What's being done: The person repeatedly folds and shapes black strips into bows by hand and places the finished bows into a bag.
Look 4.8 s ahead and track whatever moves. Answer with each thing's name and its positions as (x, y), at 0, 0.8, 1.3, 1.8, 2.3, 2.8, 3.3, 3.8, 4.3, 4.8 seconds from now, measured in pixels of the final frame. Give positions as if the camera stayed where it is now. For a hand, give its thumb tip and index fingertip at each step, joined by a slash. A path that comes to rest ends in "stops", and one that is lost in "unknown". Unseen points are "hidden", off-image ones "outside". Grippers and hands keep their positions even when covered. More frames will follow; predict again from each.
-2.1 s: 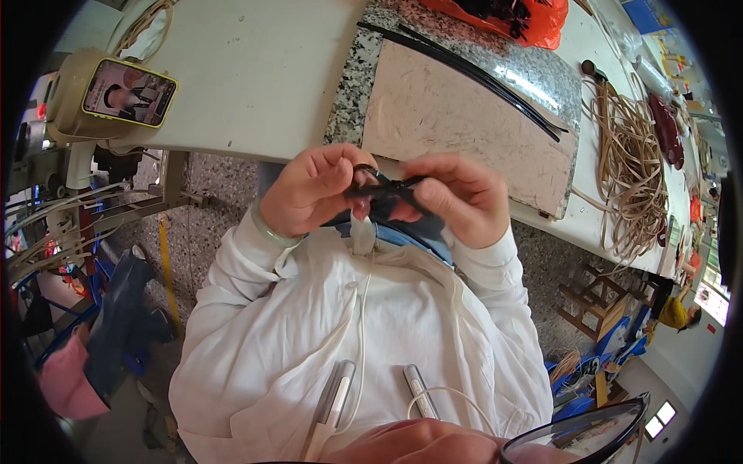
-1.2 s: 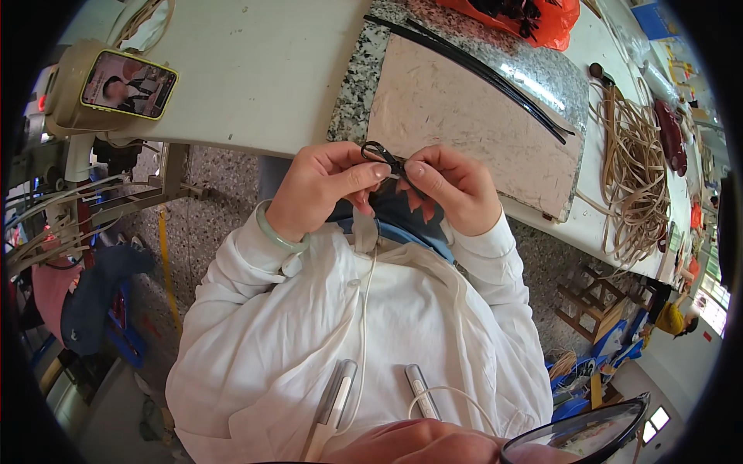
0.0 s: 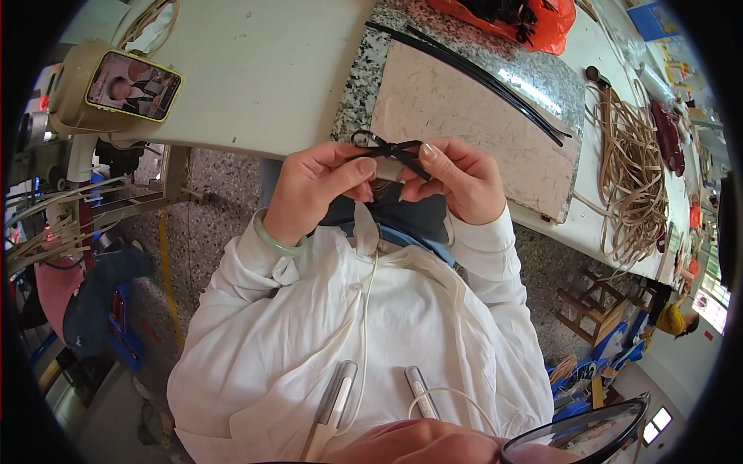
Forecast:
black strip bow: (390, 150) (391, 163) (392, 171) (393, 176) (397, 199) (395, 203) (389, 171) (393, 164) (387, 195) (440, 146)
left hand: (363, 161)/(373, 159) (345, 156)/(358, 153) (349, 150)/(363, 164) (356, 159)/(366, 173) (373, 173)/(380, 196) (370, 175)/(379, 204) (376, 173)/(381, 172) (377, 170)/(373, 167) (389, 203)/(393, 192) (430, 151)/(433, 147)
right hand: (430, 150)/(409, 154) (431, 154)/(420, 144) (437, 155)/(426, 143) (425, 166)/(416, 148) (394, 210)/(394, 194) (397, 218)/(397, 205) (407, 181)/(400, 175) (409, 167)/(400, 171) (410, 194)/(405, 197) (449, 164)/(452, 152)

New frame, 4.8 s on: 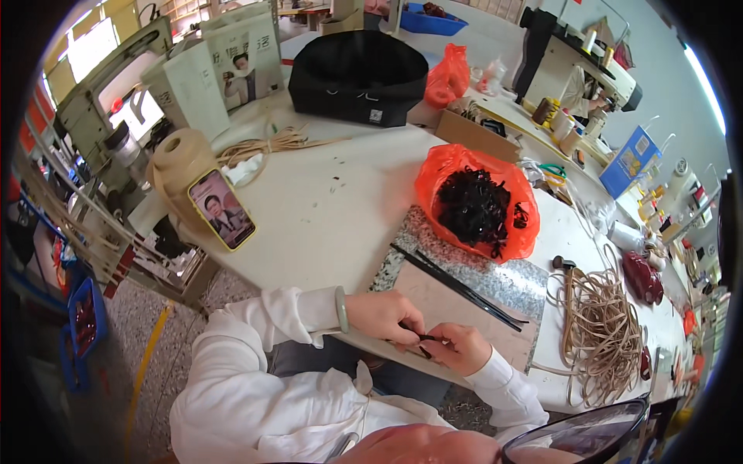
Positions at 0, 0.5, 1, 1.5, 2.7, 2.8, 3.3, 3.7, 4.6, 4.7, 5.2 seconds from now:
black strip bow: (423, 338) (429, 343) (430, 348) (440, 335) hidden hidden hidden hidden hidden hidden hidden
black strip for second bow: hidden hidden hidden hidden (464, 286) (464, 286) (474, 288) (443, 339) (405, 309) (403, 314) (397, 317)
left hand: (414, 340)/(417, 338) (420, 346)/(420, 347) (418, 351)/(421, 350) (427, 348)/(422, 344) (384, 339)/(391, 324) (382, 333)/(389, 322) (460, 294)/(475, 283) (429, 322)/(433, 311) (404, 328)/(409, 321) (401, 324)/(406, 313) (391, 321)/(400, 314)
right hand: (427, 349)/(431, 342) (431, 354)/(435, 348) (432, 360)/(436, 350) (449, 337)/(449, 336) (492, 283)/(496, 277) (486, 298)/(490, 295) (484, 294)/(485, 292) (453, 364)/(451, 362) (413, 332)/(416, 316) (412, 336)/(409, 325) (416, 347)/(412, 354)

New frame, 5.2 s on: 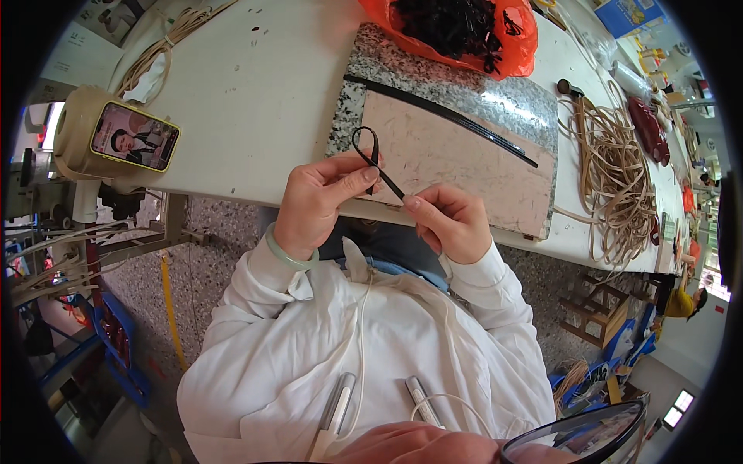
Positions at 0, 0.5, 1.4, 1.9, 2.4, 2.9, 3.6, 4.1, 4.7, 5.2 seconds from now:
black strip for second bow: (376, 166) (381, 182) (396, 189) (398, 182) (402, 170) (396, 179) (382, 152) (387, 178) (376, 229) (382, 229)
left hand: (369, 174)/(379, 161) (371, 185)/(387, 187) (379, 188)/(389, 180) (381, 188)/(389, 173) (387, 190)/(391, 177) (392, 186)/(401, 179) (371, 149)/(369, 159) (362, 178)/(361, 195) (369, 242)/(369, 224) (370, 227)/(372, 226)
right hand: (412, 202)/(409, 212) (425, 211)/(425, 198) (418, 216)/(409, 208) (405, 198)/(405, 199) (402, 186)/(410, 183) (411, 168)/(408, 145) (399, 174)/(400, 166) (407, 188)/(399, 186) (390, 235)/(392, 231) (396, 221)/(391, 224)

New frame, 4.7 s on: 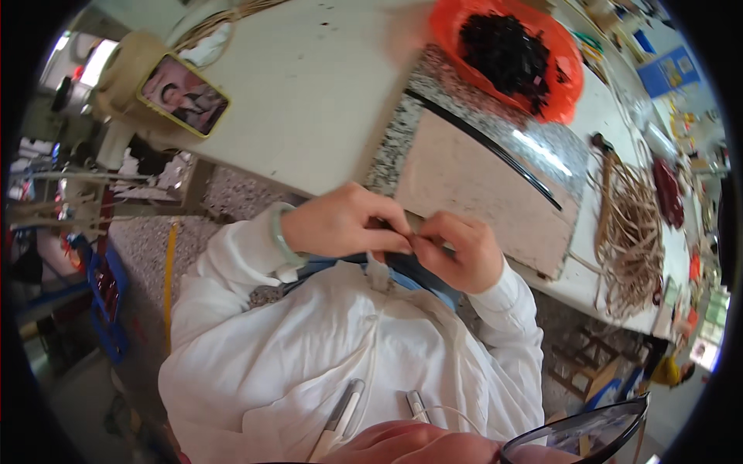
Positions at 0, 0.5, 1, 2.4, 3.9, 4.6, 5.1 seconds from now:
black strip for second bow: (410, 238) (416, 239) (397, 225) (410, 247) (401, 276) (392, 254) (404, 234)
left hand: (402, 248)/(404, 231) (406, 234)/(406, 234) (392, 224)/(391, 242) (377, 222)/(387, 240) (386, 277)/(387, 280) (383, 258)/(389, 261) (390, 241)/(394, 237)
right hand: (422, 245)/(425, 242) (431, 234)/(425, 235) (420, 234)/(419, 225) (405, 259)/(410, 252) (412, 269)/(406, 279) (410, 262)/(408, 253) (417, 241)/(414, 239)

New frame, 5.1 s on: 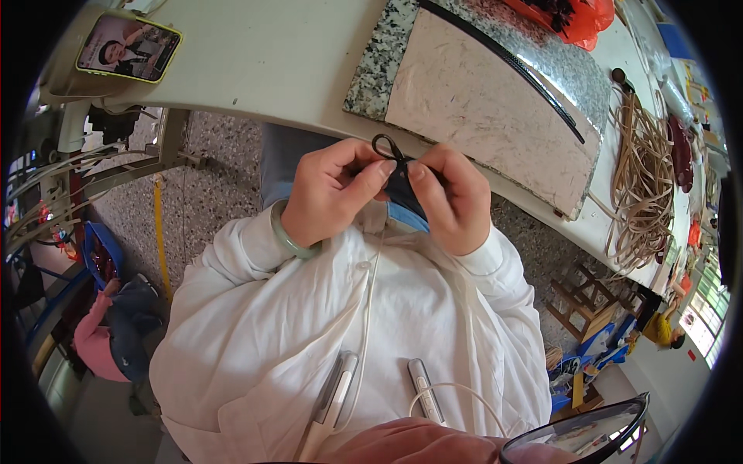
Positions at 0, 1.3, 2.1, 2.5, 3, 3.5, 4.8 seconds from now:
black strip for second bow: (401, 161) (416, 152) (377, 179) (371, 159) (398, 115) (429, 123) hidden
left hand: (384, 171)/(388, 166) (373, 131)/(385, 135) (367, 192)/(371, 187) (354, 172)/(364, 165) (353, 101)/(371, 105) (361, 98)/(378, 94) (508, 70)/(515, 56)
right hand: (418, 170)/(414, 168) (451, 156)/(444, 151) (395, 175)/(396, 174) (392, 164)/(385, 161) (452, 120)/(432, 105) (472, 130)/(459, 117) (549, 62)/(552, 60)

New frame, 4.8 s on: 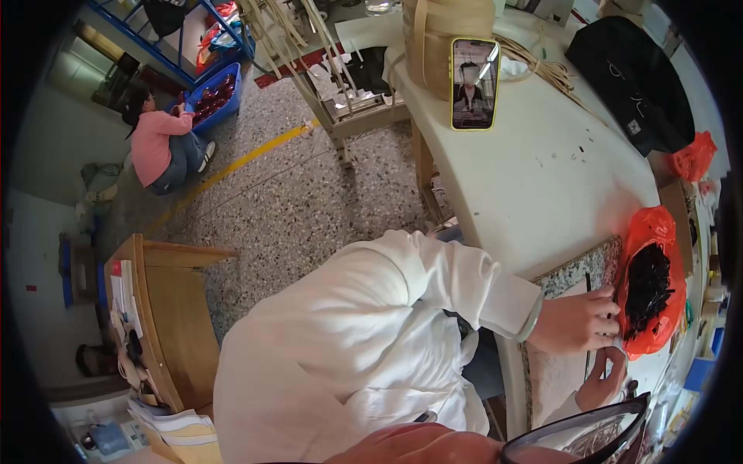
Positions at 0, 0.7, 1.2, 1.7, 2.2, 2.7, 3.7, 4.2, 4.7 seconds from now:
black strip for third bow: hidden (549, 357) (557, 322) (551, 333) (541, 357) (544, 336) (551, 333) (558, 323) (553, 313)
left hand: (592, 346)/(601, 343) (556, 352)/(564, 347) (557, 322)/(562, 319) (555, 328)/(553, 334) (534, 352)/(531, 358) (539, 327)/(543, 328) (538, 333)/(546, 329) (548, 320)/(553, 321) (552, 323)/(545, 319)
right hand: (607, 354)/(610, 354) (581, 362)/(594, 350) (550, 347)/(550, 337) (540, 357)/(537, 351) (549, 358)/(554, 354) (539, 360)/(542, 350) (550, 340)/(556, 336) (583, 345)/(595, 334) (545, 331)/(547, 330)

